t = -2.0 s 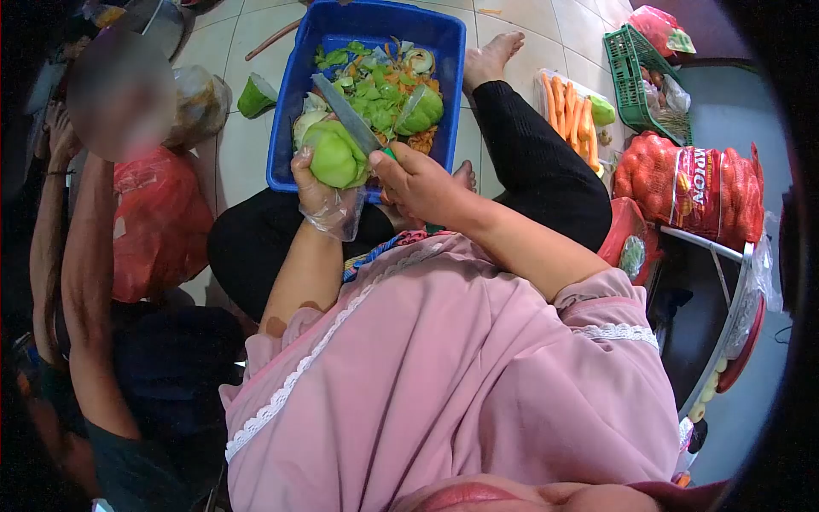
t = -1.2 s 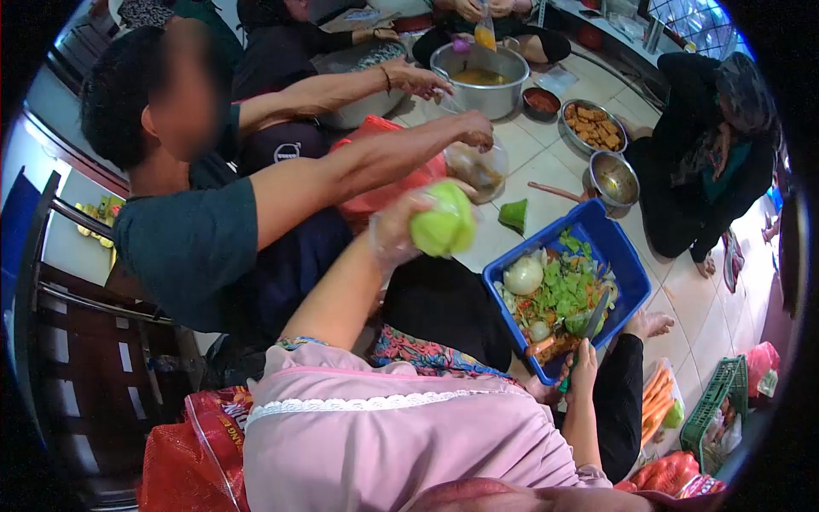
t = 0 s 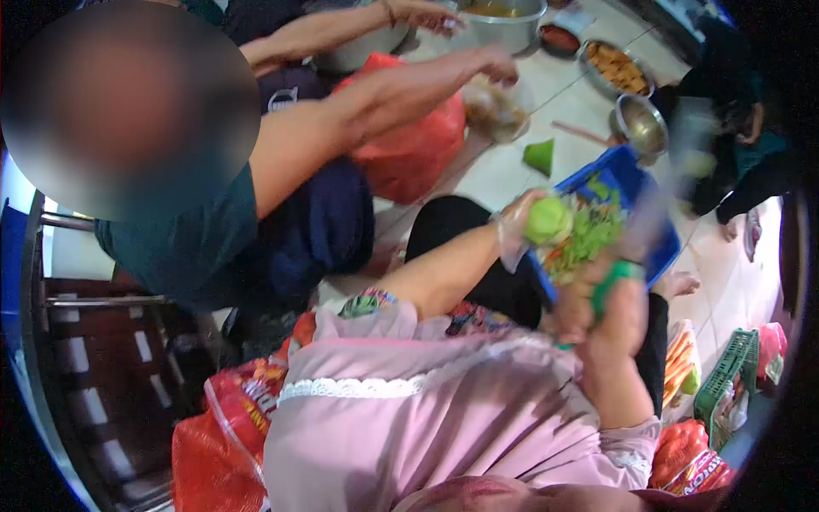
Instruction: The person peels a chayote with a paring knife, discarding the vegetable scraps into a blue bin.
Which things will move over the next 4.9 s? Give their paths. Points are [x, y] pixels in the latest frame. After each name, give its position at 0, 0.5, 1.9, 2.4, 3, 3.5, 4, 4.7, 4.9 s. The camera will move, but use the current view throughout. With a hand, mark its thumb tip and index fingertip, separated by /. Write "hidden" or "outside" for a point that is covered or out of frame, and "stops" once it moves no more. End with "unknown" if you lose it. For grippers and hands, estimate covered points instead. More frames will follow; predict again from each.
peeled green chayote: [548, 220] [547, 221] [585, 250] [588, 251] [576, 236] [570, 251] [517, 197] [540, 227] [534, 212]
green-handled knife: [640, 237] [683, 308] [599, 266] [599, 268] [590, 264] [594, 265] [626, 277] [614, 283] [608, 281]
left hand: [536, 194]/[555, 214] [543, 191]/[566, 209] [580, 221]/[602, 232] [577, 225]/[605, 238] [561, 212]/[589, 220] [566, 227]/[585, 238] [516, 158]/[542, 176] [537, 200]/[559, 213] [527, 183]/[550, 197]
right hand: [615, 275]/[585, 274] [636, 330]/[635, 308] [592, 288]/[593, 296] [592, 291]/[601, 298] [583, 289]/[594, 294] [586, 284]/[593, 283] [620, 293]/[616, 301] [604, 298]/[602, 302] [598, 296]/[597, 300]

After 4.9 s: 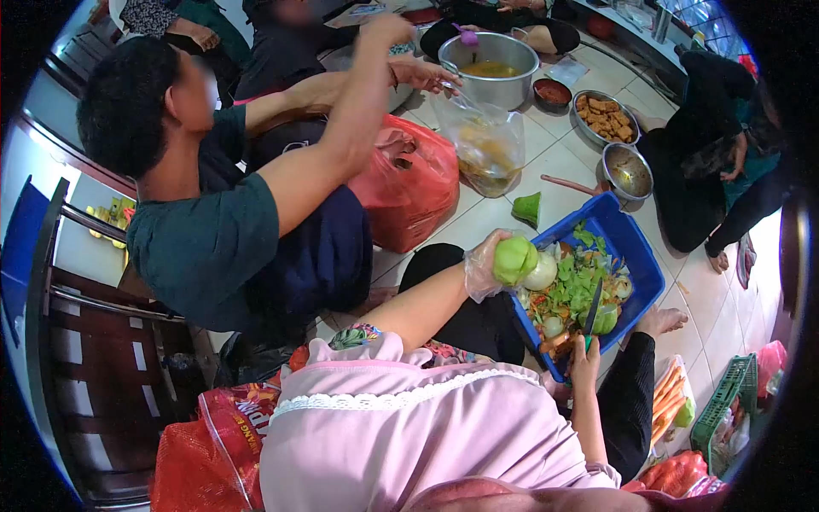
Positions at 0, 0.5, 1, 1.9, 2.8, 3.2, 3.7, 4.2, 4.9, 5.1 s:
peeled green chayote: [514, 259] [526, 258] [561, 283] [562, 280] [562, 279] [556, 270] [560, 273] [563, 277] [561, 286] [565, 291]
green-handled knife: [590, 321] [605, 321] [572, 310] [576, 300] [582, 302] [579, 304] [574, 305] [580, 307] [579, 299] [584, 295]
left hand: [509, 232]/[529, 244] [513, 231]/[540, 245] [553, 257]/[576, 269] [552, 253]/[580, 264] [554, 255]/[576, 260] [547, 248]/[565, 250] [550, 251]/[570, 255] [556, 254]/[577, 257] [559, 267]/[580, 262] [565, 275]/[585, 270]
right hand: [580, 336]/[580, 340] [591, 340]/[593, 337] [563, 331]/[573, 332] [567, 321]/[574, 329] [586, 311]/[573, 326] [572, 323]/[576, 331] [571, 324]/[574, 334] [576, 324]/[573, 337] [572, 313]/[564, 329] [578, 311]/[570, 330]

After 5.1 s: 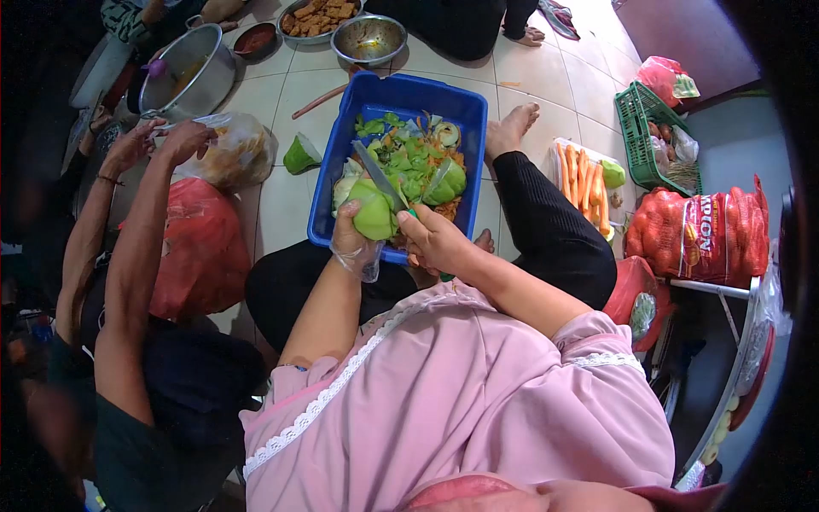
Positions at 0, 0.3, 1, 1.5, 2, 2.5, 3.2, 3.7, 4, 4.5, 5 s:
peeled green chayote: [371, 209] [356, 199] [361, 199] [371, 206] [378, 212] [374, 208] [375, 215] [373, 205] [371, 205] [385, 216] [377, 210]
green-handled knife: [392, 196] [391, 199] [392, 208] [390, 204] [400, 197] [407, 199] [390, 203] [415, 190] [398, 209] [408, 204] [405, 204]
left hand: [352, 200]/[376, 169] [331, 193]/[351, 161] [336, 193]/[354, 163] [358, 198]/[370, 168] [362, 191]/[384, 175] [358, 199]/[379, 166] [359, 205]/[383, 172] [360, 200]/[376, 165] [358, 200]/[370, 167] [370, 199]/[389, 183] [361, 203]/[381, 173]
right hand: [398, 217]/[411, 236] [399, 227]/[419, 224] [398, 231]/[421, 225] [396, 226]/[417, 220] [414, 213]/[432, 203] [414, 206]/[416, 234] [396, 226]/[407, 244] [421, 212]/[438, 221] [405, 232]/[424, 231] [419, 225]/[440, 217] [414, 228]/[435, 228]

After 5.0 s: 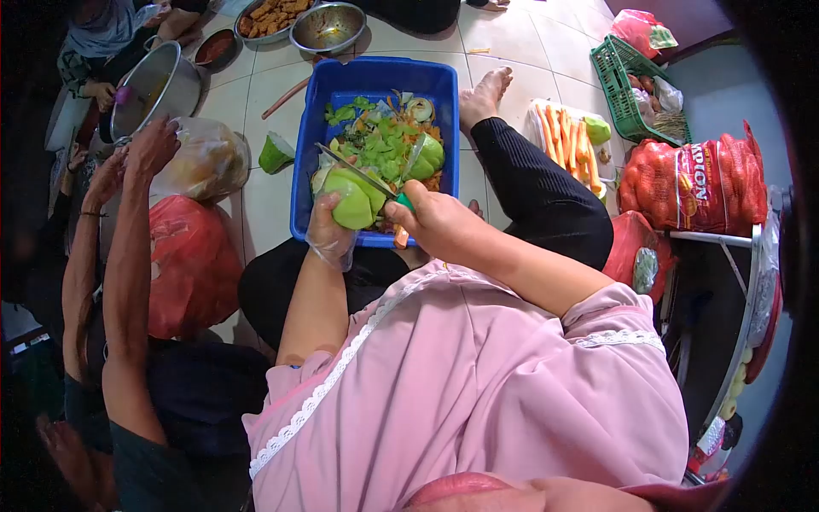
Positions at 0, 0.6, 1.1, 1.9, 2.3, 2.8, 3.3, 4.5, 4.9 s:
peeled green chayote: [353, 197] [359, 205] [357, 202] [363, 218] [362, 206] [365, 209] [360, 208] [334, 193] [333, 193]
green-handled knife: [379, 187] [374, 194] [389, 176] [375, 200] [383, 182] [378, 197] [411, 149] [367, 197] [363, 199]
left hand: [335, 192]/[353, 159] [346, 199]/[361, 165] [336, 200]/[358, 162] [346, 212]/[370, 170] [346, 203]/[364, 164] [348, 204]/[369, 167] [341, 200]/[372, 173] [300, 186]/[335, 165] [300, 187]/[339, 164]
right hand: [390, 210]/[414, 207] [388, 219]/[410, 208] [395, 189]/[406, 212] [386, 210]/[408, 236] [396, 203]/[420, 199] [388, 216]/[412, 215] [420, 169]/[441, 161] [377, 212]/[396, 217] [372, 217]/[390, 216]

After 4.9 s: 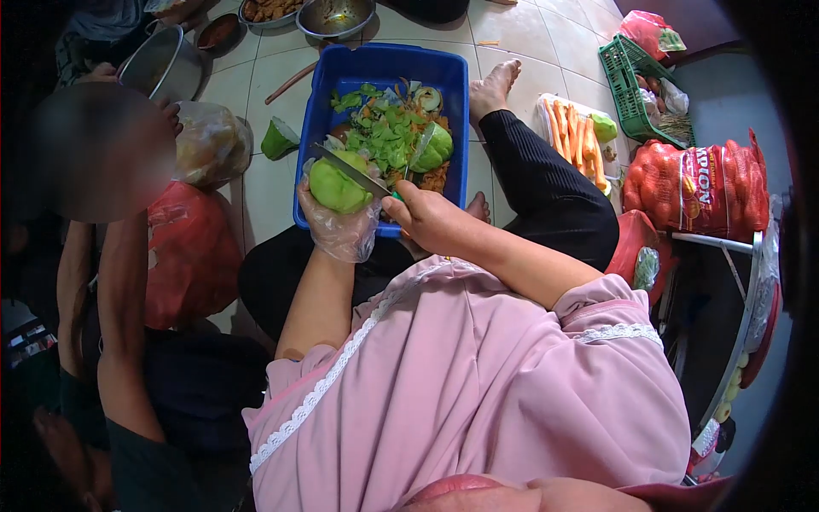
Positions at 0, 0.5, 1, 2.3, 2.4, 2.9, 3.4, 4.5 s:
green-handled knife: [372, 187] [383, 187] [426, 169] [422, 182] [423, 182] [425, 180] [429, 179] [422, 207]
left hand: [306, 174]/[347, 151] [321, 175]/[348, 157] [320, 175]/[343, 163] [324, 172]/[350, 161] [323, 173]/[350, 161] [321, 173]/[351, 161] [319, 175]/[351, 162] [314, 179]/[344, 161]
right hand: [382, 206]/[400, 206] [393, 214]/[410, 199] [431, 187]/[437, 195] [425, 200]/[434, 197] [426, 201]/[434, 198] [430, 197]/[435, 196] [431, 195]/[438, 196] [423, 219]/[423, 200]

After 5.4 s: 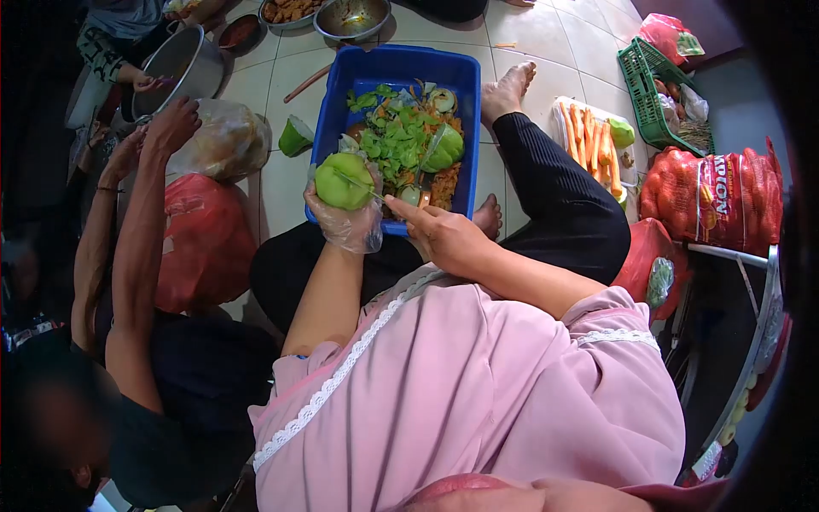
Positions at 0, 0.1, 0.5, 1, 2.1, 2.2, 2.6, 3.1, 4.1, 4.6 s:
green-handled knife: [377, 196] [376, 195] [368, 194] [381, 188] [376, 193] [388, 172] [395, 183] [385, 196] [377, 201] [386, 194]
left hand: [312, 177]/[341, 158] [315, 179]/[344, 159] [318, 182]/[346, 160] [311, 177]/[343, 152] [311, 175]/[348, 151] [309, 176]/[342, 153] [309, 176]/[341, 153] [303, 180]/[333, 152] [297, 186]/[323, 159] [295, 182]/[323, 156]
right hand: [414, 233]/[394, 197] [413, 230]/[391, 196] [407, 226]/[379, 193] [398, 207]/[411, 202] [387, 195]/[387, 221] [403, 177]/[398, 204] [407, 203]/[428, 200] [400, 216]/[421, 215] [397, 226]/[416, 218] [402, 217]/[422, 214]

